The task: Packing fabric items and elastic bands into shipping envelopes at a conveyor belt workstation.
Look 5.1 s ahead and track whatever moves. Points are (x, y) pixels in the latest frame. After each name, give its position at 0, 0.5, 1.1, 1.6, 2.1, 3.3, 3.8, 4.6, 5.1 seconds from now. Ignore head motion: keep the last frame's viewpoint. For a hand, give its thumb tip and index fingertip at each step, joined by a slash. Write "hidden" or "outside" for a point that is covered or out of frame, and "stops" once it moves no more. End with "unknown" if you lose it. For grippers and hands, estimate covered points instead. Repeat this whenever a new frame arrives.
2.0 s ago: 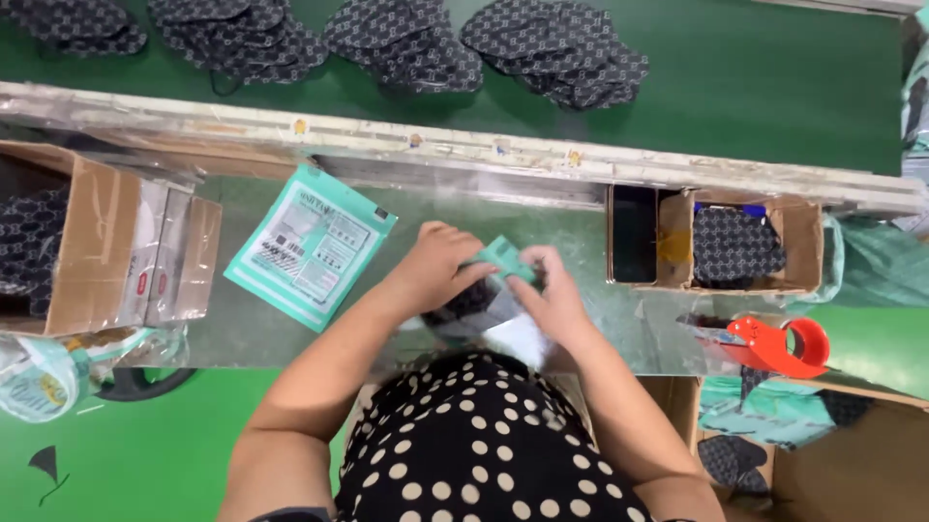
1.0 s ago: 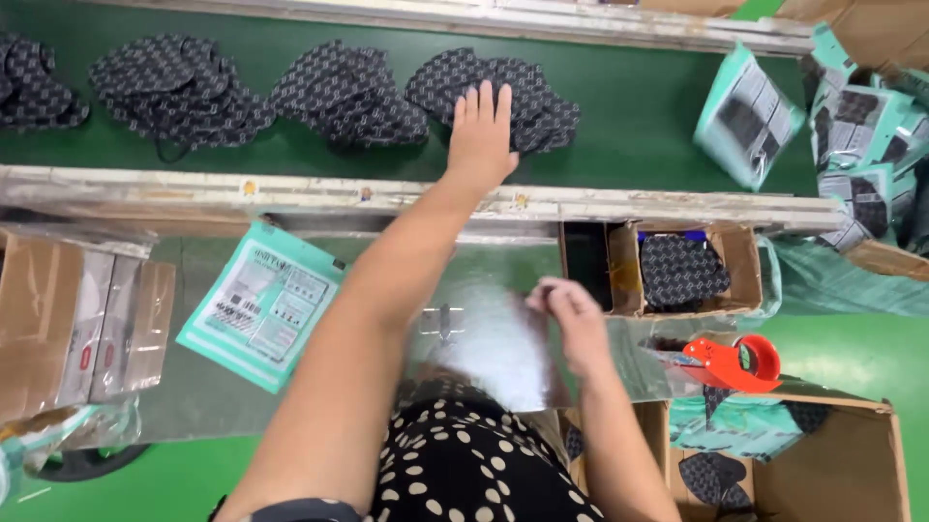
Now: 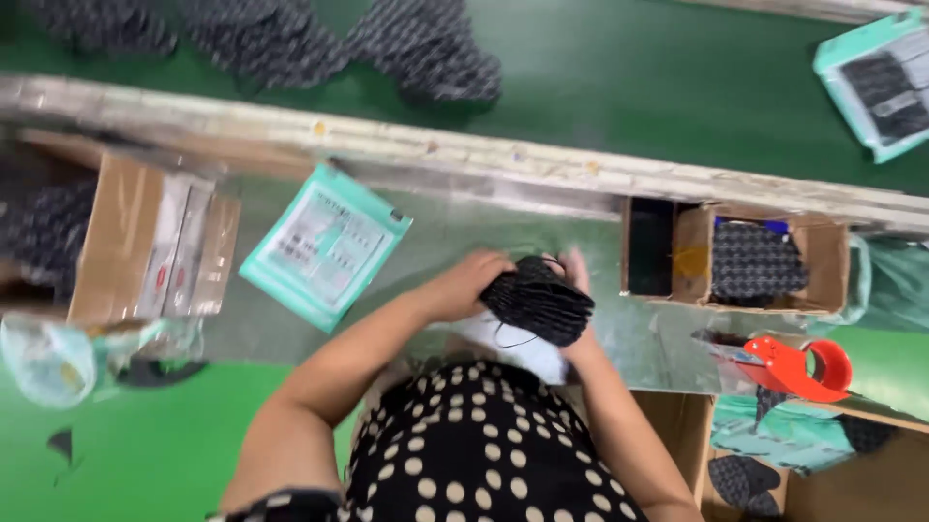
teal plastic pouch: (325, 246) (323, 271) (379, 249) (448, 295) (446, 312) (496, 311) (837, 108) stops
stack of black patterned masks: (537, 300) (553, 290) (522, 301) (543, 279) (493, 311) (490, 318) (844, 112) stops
stack of black patterned masks: (428, 48) (428, 48) (428, 48) (428, 48) (428, 48) (428, 48) (548, 74) (520, 286) (515, 297)
left hand: (484, 282)/(498, 254) (364, 232)/(353, 217) (401, 245)/(403, 230) (474, 293)/(487, 260) (476, 268)/(475, 270) (499, 273)/(489, 268) (568, 116)/(561, 61) (491, 313)/(494, 236) (305, 207)/(293, 194)
right hand: (527, 306)/(556, 260) (542, 312)/(541, 292) (507, 313)/(511, 280) (502, 309)/(504, 284) (492, 332)/(491, 304) (522, 298)/(531, 295) (612, 273)/(603, 256) (505, 335)/(511, 301) (523, 318)/(515, 300)

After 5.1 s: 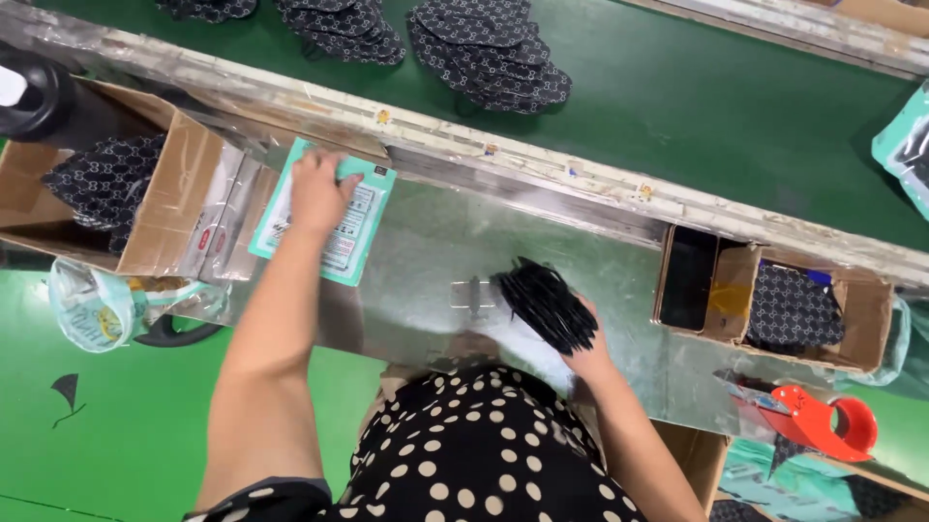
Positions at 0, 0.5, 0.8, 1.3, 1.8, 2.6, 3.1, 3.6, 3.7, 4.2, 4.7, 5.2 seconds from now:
teal plastic pouch: (324, 213) (457, 235) (500, 254) (514, 319) (522, 305) (564, 311) hidden hidden hidden hidden hidden hidden
stack of teal pouches: hidden hidden hidden hidden hidden hidden hidden outside outside outside outside (762, 389)
stack of black patterned masks: (549, 304) (551, 287) (575, 299) (550, 286) (519, 319) (543, 313) hidden hidden hidden hidden hidden hidden
left hand: (361, 179)/(352, 165) (456, 268)/(468, 252) (501, 307)/(523, 301) (510, 263)/(507, 265) (538, 284)/(529, 274) (544, 287)/(530, 283) (557, 314)/(572, 270) (533, 359)/(571, 300) (528, 355)/(561, 299) (522, 354)/(547, 297) (525, 357)/(564, 298) (567, 361)/(604, 306)
right hand: (550, 327)/(546, 307) (532, 321)/(536, 303) (542, 315)/(541, 304) (529, 332)/(530, 310) (539, 325)/(538, 313) (551, 308)/(562, 302) (857, 394)/(864, 377) outside (673, 521)/outside outside outside (835, 450)/(872, 430)

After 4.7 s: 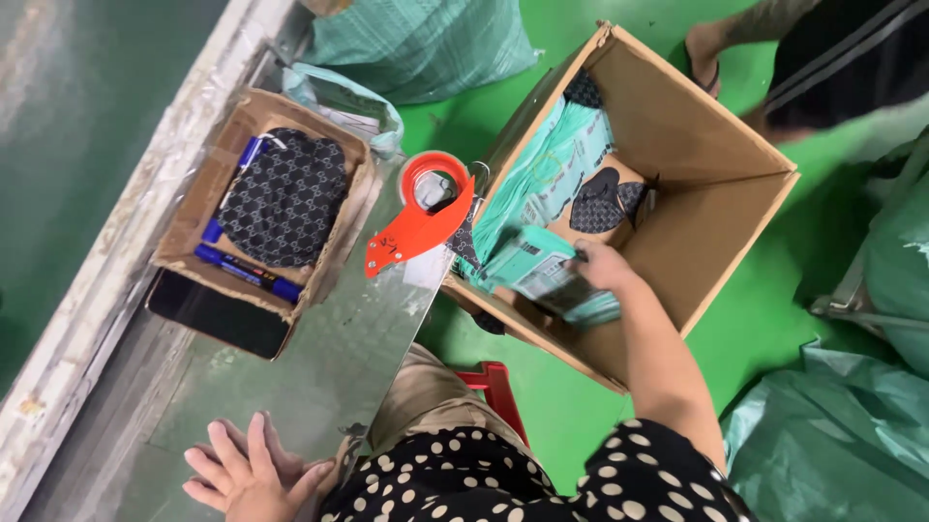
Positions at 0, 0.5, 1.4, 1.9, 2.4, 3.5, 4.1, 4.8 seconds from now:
stack of teal pouches: (552, 276) (321, 385) outside outside outside outside stops
stack of black patterned masks: outside outside outside outside outside outside outside (301, 352)
left hand: (327, 469)/(260, 417) (299, 513)/(237, 451) outside outside outside outside outside outside
right hand: (569, 265)/(577, 252) (408, 316)/(391, 267) outside outside (286, 498)/(285, 489) (276, 492)/(230, 486) (275, 477)/(222, 460) outside

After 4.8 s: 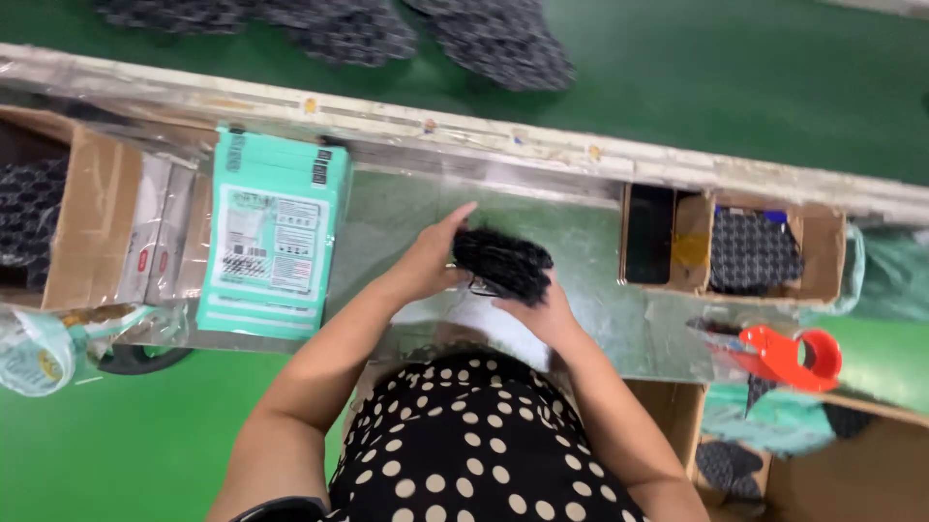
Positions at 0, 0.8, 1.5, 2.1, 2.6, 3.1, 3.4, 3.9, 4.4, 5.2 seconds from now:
teal plastic pouch: hidden hidden hidden hidden hidden (398, 246) (401, 266) (437, 306) (461, 278) (631, 195)
stack of black patterned masks: (502, 264) (512, 259) (513, 297) (514, 300) (520, 283) (502, 266) (512, 269) (490, 268) (464, 294) (631, 199)
left hand: (478, 289)/(483, 215) (302, 193)/(282, 177) (301, 198)/(278, 186) (273, 206)/(249, 203) (264, 191)/(245, 190) (407, 263)/(411, 250) (443, 291)/(465, 278) (460, 248)/(459, 250) (473, 249)/(464, 246) (513, 166)/(510, 132)
right hand: (492, 315)/(509, 260) (513, 286)/(514, 263) (522, 298)/(524, 268) (523, 302)/(524, 276) (526, 292)/(534, 270) (496, 291)/(500, 274) (491, 289)/(495, 272) (477, 313)/(470, 297) (489, 297)/(494, 275) (627, 250)/(622, 244)

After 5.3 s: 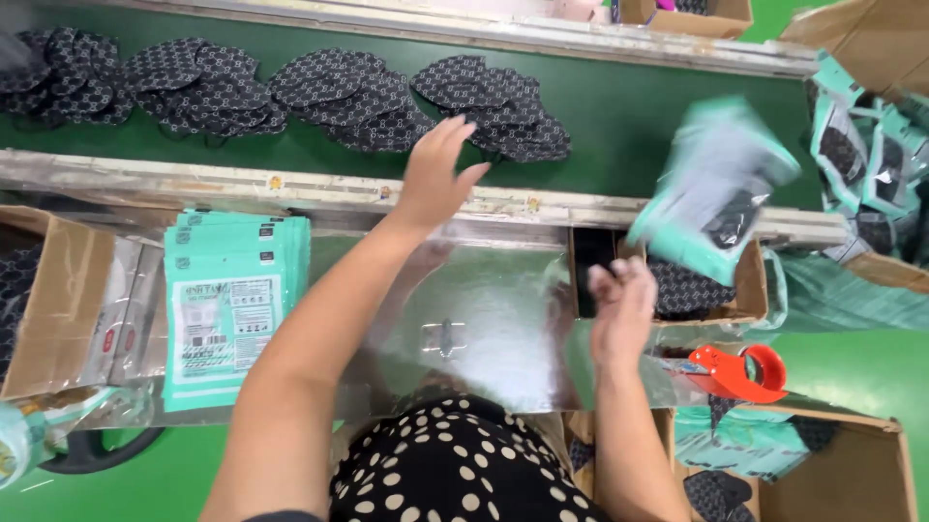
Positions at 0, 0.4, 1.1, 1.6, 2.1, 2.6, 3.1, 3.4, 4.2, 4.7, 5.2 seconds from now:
teal plastic pouch: hidden hidden hidden hidden hidden (331, 312) (400, 335) (389, 352) (446, 363) (460, 368) (541, 272)
stack of black patterned masks: (491, 107) (514, 137) (468, 318) (480, 323) (510, 314) (478, 332) (500, 320) (454, 348) (452, 369) (462, 372) (533, 276)
left hand: (488, 178)/(477, 133) (514, 178)/(536, 148) (445, 323)/(445, 267) (255, 272)/(240, 255) (249, 286)/(225, 274) (348, 317)/(353, 307) (439, 339)/(442, 323) (428, 330)/(429, 329) (455, 347)/(449, 331) (465, 351)/(460, 346) (456, 240)/(457, 213)
right hand: (613, 279)/(605, 266) (561, 301)/(582, 275) (468, 355)/(469, 329) (478, 337)/(478, 317) (486, 330)/(484, 311) (473, 343)/(475, 316) (465, 348)/(464, 327) (446, 376)/(440, 356) (469, 358)/(472, 336) (474, 348)/(473, 340) (550, 311)/(550, 308)

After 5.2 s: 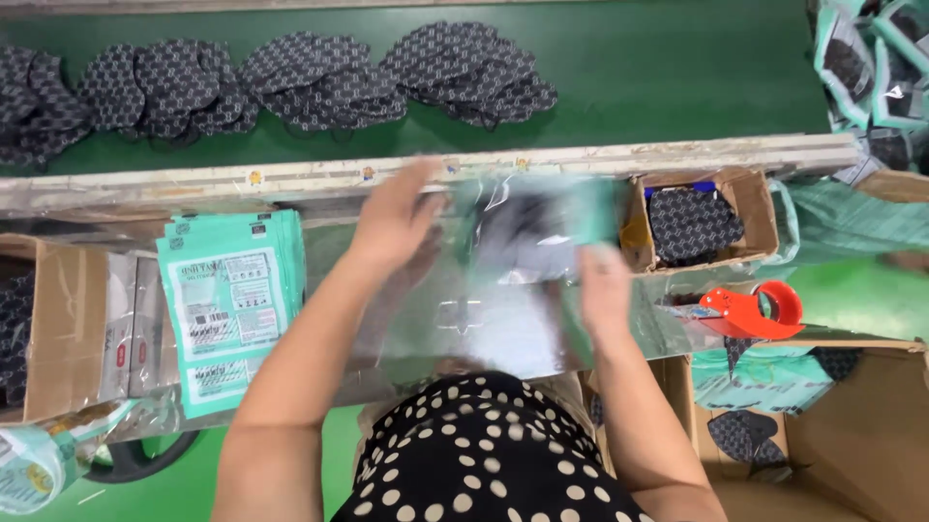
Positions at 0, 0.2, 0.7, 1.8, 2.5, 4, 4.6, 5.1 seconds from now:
teal plastic pouch: (540, 228) (732, 107) (782, 73) (782, 73) (782, 73) (782, 73) hidden hidden
teal plastic pouch: hidden hidden hidden hidden (356, 298) (434, 328) (758, 50) (758, 50)
stack of black patterned masks: (530, 232) (738, 122) (784, 78) (784, 78) (784, 78) (784, 78) hidden hidden
stack of black patterned masks: (469, 74) (467, 77) (527, 291) (495, 291) (494, 285) (427, 336) (745, 54) (745, 54)
stack of black patterned masks: (322, 83) (322, 83) (322, 83) (322, 83) (322, 83) (322, 83) (468, 80) (523, 281)
left hand: (445, 202)/(442, 175) (488, 128)/(466, 68) (474, 291)/(502, 242) (237, 258)/(220, 251) (445, 320)/(450, 306) (454, 294)/(446, 286) (497, 128)/(471, 66) (470, 280)/(496, 240)
right hand: (552, 267)/(553, 264) (588, 259)/(584, 243) (523, 290)/(543, 245) (497, 307)/(490, 289) (473, 319)/(471, 306) (478, 303)/(481, 297) (546, 264)/(537, 254) (510, 279)/(524, 234)

